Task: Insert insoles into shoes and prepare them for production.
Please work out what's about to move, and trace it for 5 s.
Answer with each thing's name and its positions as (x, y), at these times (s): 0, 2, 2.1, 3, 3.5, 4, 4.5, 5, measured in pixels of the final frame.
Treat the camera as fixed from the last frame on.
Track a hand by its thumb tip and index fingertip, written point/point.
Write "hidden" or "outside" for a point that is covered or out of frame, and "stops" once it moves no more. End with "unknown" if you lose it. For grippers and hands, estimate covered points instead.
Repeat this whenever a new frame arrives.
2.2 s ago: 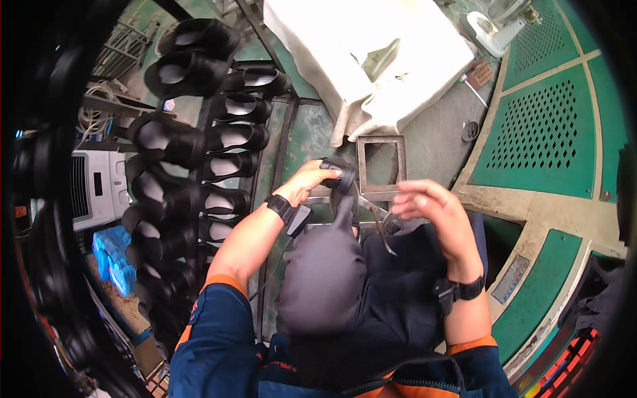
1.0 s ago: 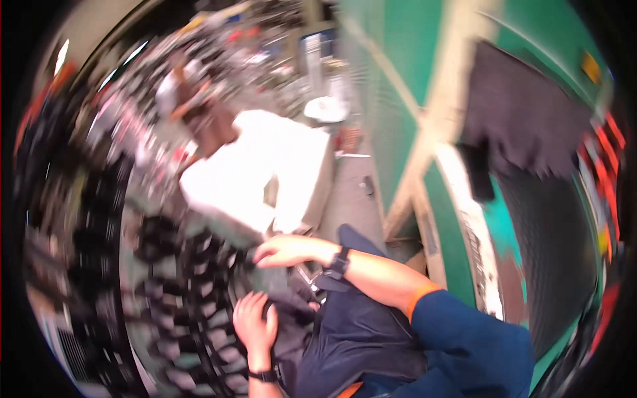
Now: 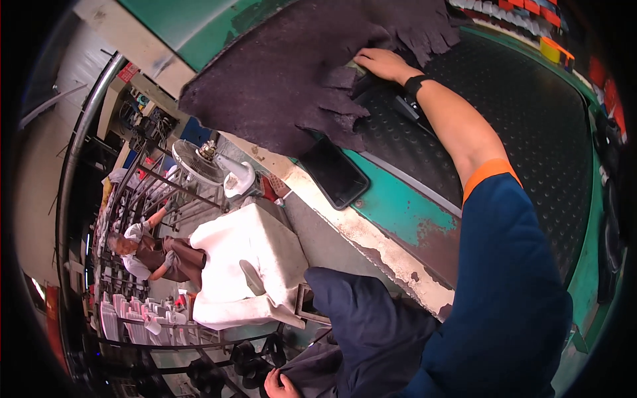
black slip-on shoe: (364, 80) (340, 348) (341, 349) (338, 353) (339, 372) (333, 354) stops
dark fringed leather flap: (299, 75) (273, 176) stops
left hand: (283, 375)/(277, 371) (320, 369)/(332, 353) (323, 371)/(335, 355) (289, 333)/(304, 319) (299, 344)/(307, 334) (307, 361)/(322, 347) (319, 381)/(338, 358) (315, 388)/(336, 356)
right hand: (360, 53)/(362, 55) (310, 305)/(310, 308) (310, 309)/(310, 313) (297, 334)/(297, 338) (307, 351)/(305, 353) (290, 316)/(289, 327) (282, 322)/(287, 330) (278, 322)/(282, 330)

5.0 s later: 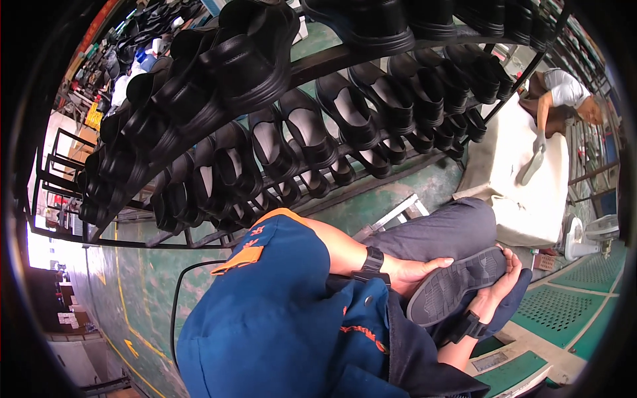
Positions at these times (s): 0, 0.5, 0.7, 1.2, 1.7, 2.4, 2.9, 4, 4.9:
black slip-on shoe: (456, 285) (457, 286) (458, 285) (458, 286) (457, 286) (450, 287) (447, 289) (498, 205) (510, 238)
left hand: (453, 258)/(457, 291) (452, 259)/(458, 293) (452, 260)/(460, 292) (452, 261)/(461, 293) (452, 261)/(458, 292) (442, 271)/(446, 292) (438, 271)/(443, 292) (454, 245)/(482, 225) (454, 284)/(482, 259)
right hand: (515, 257)/(507, 251) (515, 258)/(507, 251) (516, 258)/(508, 252) (518, 259)/(508, 254) (522, 261)/(509, 254) (512, 258)/(498, 254) (514, 258)/(499, 250) (542, 250)/(535, 229) (505, 268)/(517, 240)

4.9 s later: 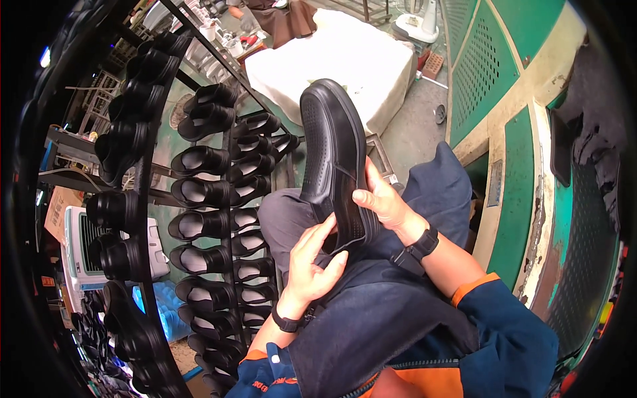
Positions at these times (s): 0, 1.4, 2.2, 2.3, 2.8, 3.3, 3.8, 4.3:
black slip-on shoe: (336, 164) (336, 180) (322, 161) (311, 170) (266, 151) hidden hidden hidden
dark fringed leather flap: (597, 139) (597, 139) (597, 139) (597, 139) (597, 139) (597, 139) (605, 117) (609, 124)
left hand: (346, 257)/(336, 216) (365, 267)/(353, 243) (321, 160)/(320, 157) (314, 171)/(310, 167) (305, 184)/(307, 175) (306, 192)/(305, 178) stops
right hand: (355, 193)/(348, 150) (355, 183)/(347, 158) (387, 138)/(374, 142) (386, 138)/(375, 142) (346, 164)/(338, 164) (310, 92)/(297, 92) (616, 166)/(615, 166) (620, 192)/(622, 202)

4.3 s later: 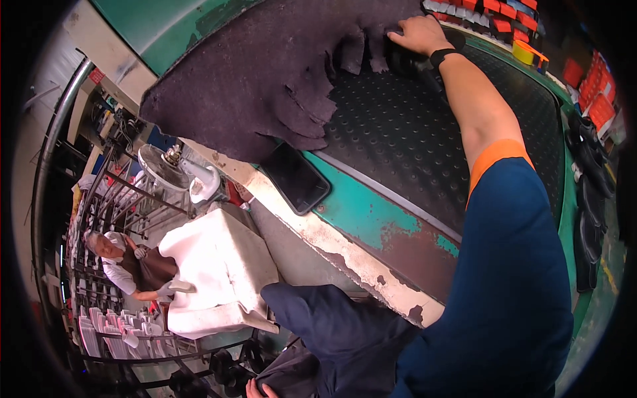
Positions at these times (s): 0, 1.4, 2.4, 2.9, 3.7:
black slip-on shoe: (423, 52) (464, 157) (319, 359) (321, 349) (321, 353)
left hand: (263, 385)/(253, 381) (290, 379)/(285, 368) (306, 378)/(304, 361) (280, 337)/(291, 323) (277, 337)/(290, 323)
right hand: (392, 35)/(406, 32) (442, 156)/(434, 106) (281, 319)/(282, 324) (277, 324)/(278, 327) (278, 324)/(280, 330)

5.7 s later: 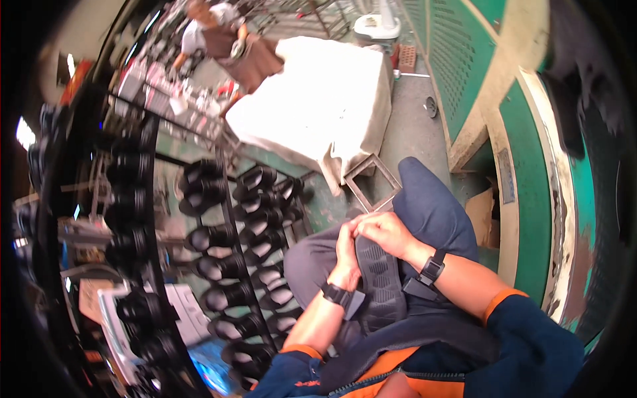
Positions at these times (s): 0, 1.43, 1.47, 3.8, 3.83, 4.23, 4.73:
black slip-on shoe: (379, 281) (385, 261) (384, 263) hidden hidden hidden hidden
left hand: (350, 221)/(368, 216) (334, 302)/(370, 257) (336, 300)/(368, 255) (314, 243)/(312, 237) (315, 244)/(314, 236) (308, 258)/(301, 235) (303, 248)/(299, 239)
right hand: (359, 231)/(355, 235) (395, 162)/(372, 175) (397, 161)/(372, 174) (337, 200)/(334, 203) (335, 203)/(332, 205) (315, 184)/(310, 188) (549, 59)/(526, 49)

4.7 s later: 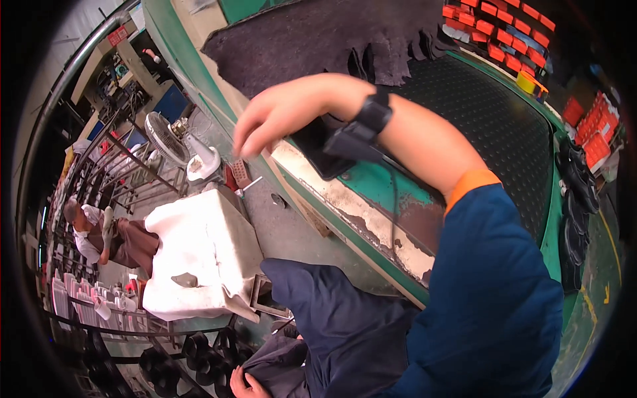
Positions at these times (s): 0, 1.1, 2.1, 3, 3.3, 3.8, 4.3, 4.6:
dark fringed leather flap: (323, 42) (270, 77) outside (227, 32) (337, 33) (327, 47) stops
left hand: (246, 374)/(240, 369) (247, 363)/(240, 359) (241, 370)/(234, 365) (246, 373)/(239, 367) (249, 378)/(243, 372) (254, 389)/(248, 383) stops
right hand: (247, 155)/(242, 155) (322, 78)/(324, 78) outside outside (371, 82)/(364, 72) (310, 117)/(325, 87) (311, 101)/(322, 78) (308, 88)/(317, 71)

